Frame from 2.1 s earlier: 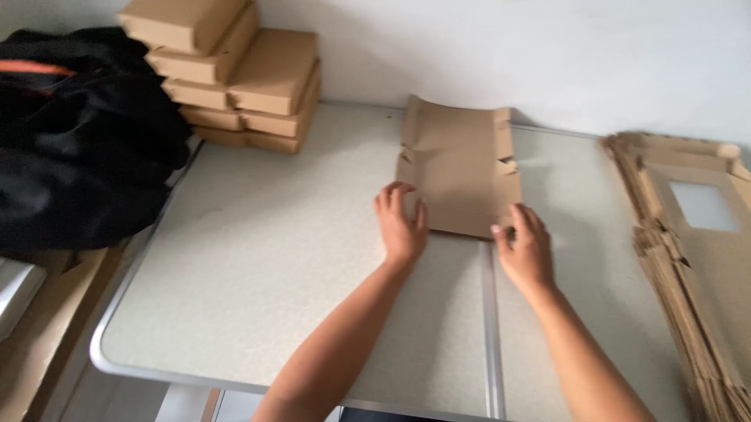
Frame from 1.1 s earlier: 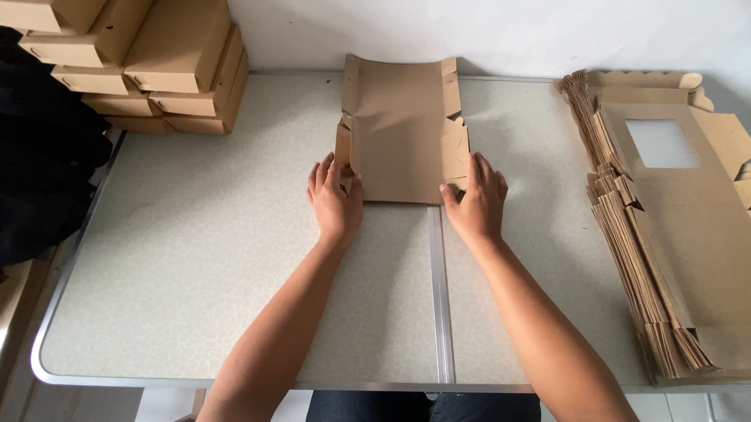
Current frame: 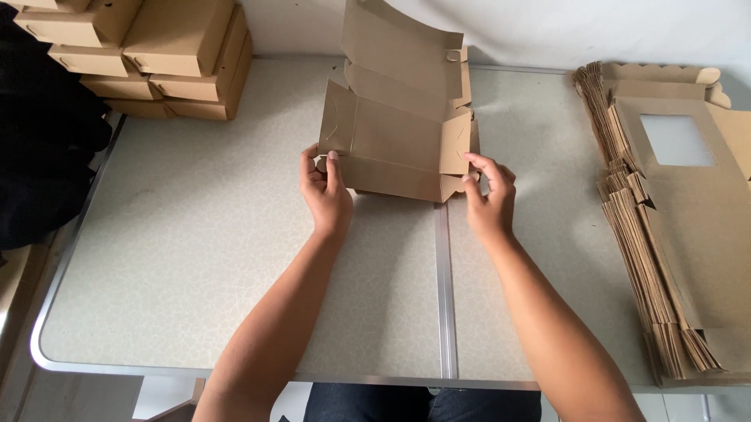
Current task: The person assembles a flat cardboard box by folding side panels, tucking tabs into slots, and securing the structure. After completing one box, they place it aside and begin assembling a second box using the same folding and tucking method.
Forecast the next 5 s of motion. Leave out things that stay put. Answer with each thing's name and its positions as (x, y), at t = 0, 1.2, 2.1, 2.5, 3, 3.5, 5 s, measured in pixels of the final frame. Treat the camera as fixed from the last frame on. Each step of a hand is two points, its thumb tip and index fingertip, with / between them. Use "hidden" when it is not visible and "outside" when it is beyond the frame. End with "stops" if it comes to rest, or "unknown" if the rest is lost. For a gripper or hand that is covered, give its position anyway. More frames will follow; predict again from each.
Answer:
brown cardboard folding box: (399, 111) (408, 153) (390, 132) (397, 130) (405, 144) (429, 142) (413, 127)
left hand: (329, 155)/(327, 146) (358, 168)/(352, 141) (384, 179)/(389, 174) (398, 183)/(403, 180) (411, 194)/(410, 180) (413, 204)/(414, 199) (369, 174)/(377, 179)
right hand: (463, 176)/(464, 158) (456, 197)/(437, 201) (432, 192)/(433, 188) (437, 189)/(439, 189) (436, 188)/(431, 191) (436, 192)/(434, 197) (498, 214)/(538, 162)

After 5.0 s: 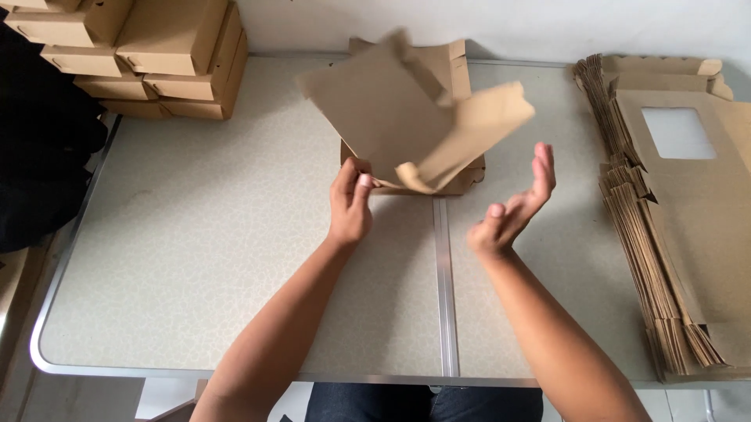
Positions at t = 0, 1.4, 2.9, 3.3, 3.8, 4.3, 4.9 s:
brown cardboard folding box: (411, 123) (439, 172) (412, 146) (414, 147) (437, 144) (426, 114) (477, 134)
left hand: (365, 172)/(373, 177) (329, 167)/(349, 139) (409, 195)/(413, 197) (406, 193)/(412, 198) (419, 187)/(417, 184) (418, 146)/(417, 147) (474, 172)/(468, 189)
right hand: (496, 211)/(537, 157) (485, 206)/(488, 198) (449, 181)/(443, 168) (454, 177)/(452, 165) (486, 178)/(475, 173) (445, 145)/(457, 105) (563, 144)/(552, 137)

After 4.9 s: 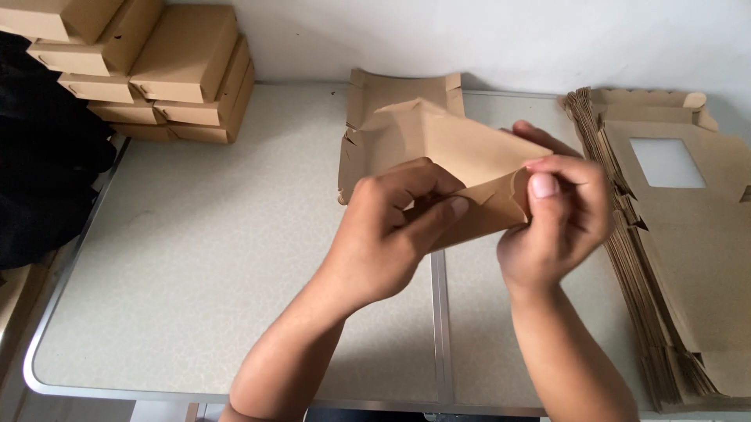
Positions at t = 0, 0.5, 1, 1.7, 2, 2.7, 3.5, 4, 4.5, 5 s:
brown cardboard folding box: (464, 166) (473, 169) (457, 169) (454, 219) (458, 222) (443, 228) (441, 222) (452, 227) (438, 194) (441, 140)
left hand: (461, 202)/(456, 217) (448, 204)/(451, 211) (452, 202)/(443, 225) (447, 209)/(446, 235) (448, 206)/(447, 233) (432, 212)/(431, 229) (433, 217)/(437, 237) (452, 216)/(459, 223) (442, 202)/(450, 199) (367, 164)/(367, 159)
right hand: (542, 177)/(533, 170) (519, 194)/(516, 197) (504, 201)/(497, 188) (491, 238)/(495, 210) (481, 235)/(495, 205) (487, 229)/(443, 182) (483, 208)/(443, 164) (502, 246)/(535, 136) (462, 233)/(480, 139) (518, 185)/(515, 108)

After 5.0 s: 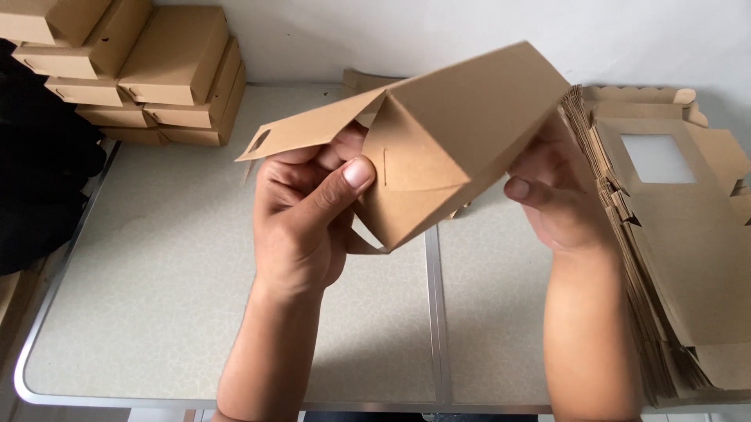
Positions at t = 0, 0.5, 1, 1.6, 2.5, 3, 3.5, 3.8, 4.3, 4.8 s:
brown cardboard folding box: (434, 141) (515, 127) (507, 148) (476, 202) (460, 160) (457, 166) (465, 176) stops
left hand: (360, 166)/(359, 162) (365, 130)/(381, 113) (460, 209)/(399, 86) (463, 206)/(463, 189) (437, 175)/(434, 178) (439, 175)/(440, 184) (448, 183)/(443, 196) (454, 189)/(451, 201) (448, 188)/(449, 197) (435, 181)/(436, 191)
right hand: (511, 185)/(507, 108) (528, 172)/(597, 93) (492, 184)/(557, 124) (453, 225)/(457, 190) (470, 198)/(578, 138) (532, 159)/(526, 156) (491, 196)/(511, 212) (509, 202)/(517, 219) (481, 198)/(516, 172) (472, 204)/(493, 185)

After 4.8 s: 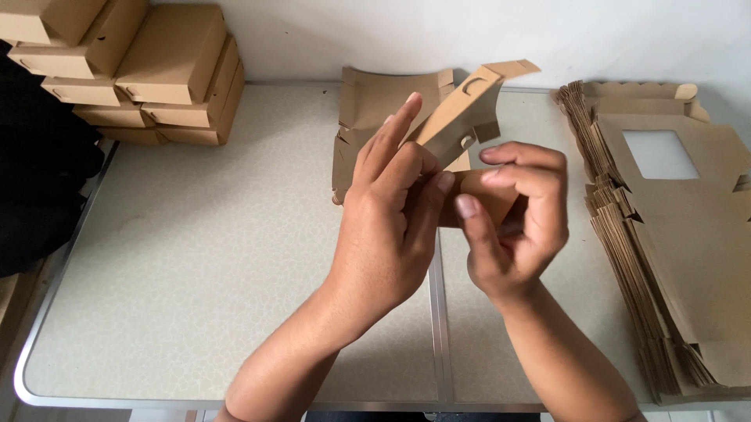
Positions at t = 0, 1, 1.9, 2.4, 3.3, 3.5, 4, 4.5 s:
brown cardboard folding box: (464, 173) (465, 184) (461, 182) (472, 186) (443, 109) (445, 103) (500, 146) (485, 208)
left hand: (435, 176)/(435, 187) (439, 184)/(442, 195) (440, 181)/(434, 195) (449, 188)/(458, 206) (291, 125)/(324, 66) (296, 116)/(327, 98) (471, 203)/(469, 136) (472, 196)/(491, 164)
right hand: (472, 200)/(493, 180) (473, 229)/(484, 210) (464, 240)/(473, 173) (461, 214)/(473, 182) (531, 159)/(546, 82) (528, 175)/(570, 98) (449, 200)/(508, 176) (507, 198)/(491, 166)

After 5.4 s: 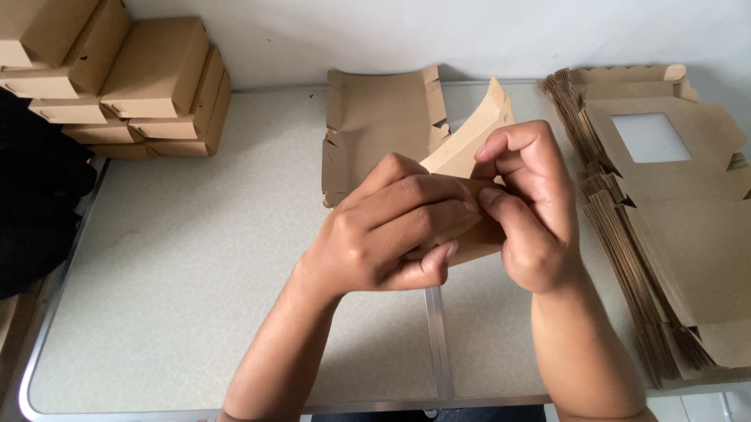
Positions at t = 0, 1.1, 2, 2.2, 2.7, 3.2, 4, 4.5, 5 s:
brown cardboard folding box: (464, 193) (469, 187) (450, 152) (431, 146) (437, 128) (468, 119) (412, 195) stops
left hand: (450, 237)/(466, 210) (446, 209)/(464, 178) (439, 204)/(437, 193) (430, 196)/(426, 188) (432, 189)/(424, 201) (448, 215)/(440, 226) (375, 138)/(373, 161) (423, 167)/(421, 170) (435, 176)/(431, 180)
right hand: (490, 189)/(489, 164) (492, 178)/(497, 157) (465, 195)/(452, 175) (459, 196)/(460, 166) (458, 192)/(467, 167) (574, 109)/(589, 97) (453, 160)/(442, 154) (459, 170)/(472, 176) (458, 175)/(470, 186)

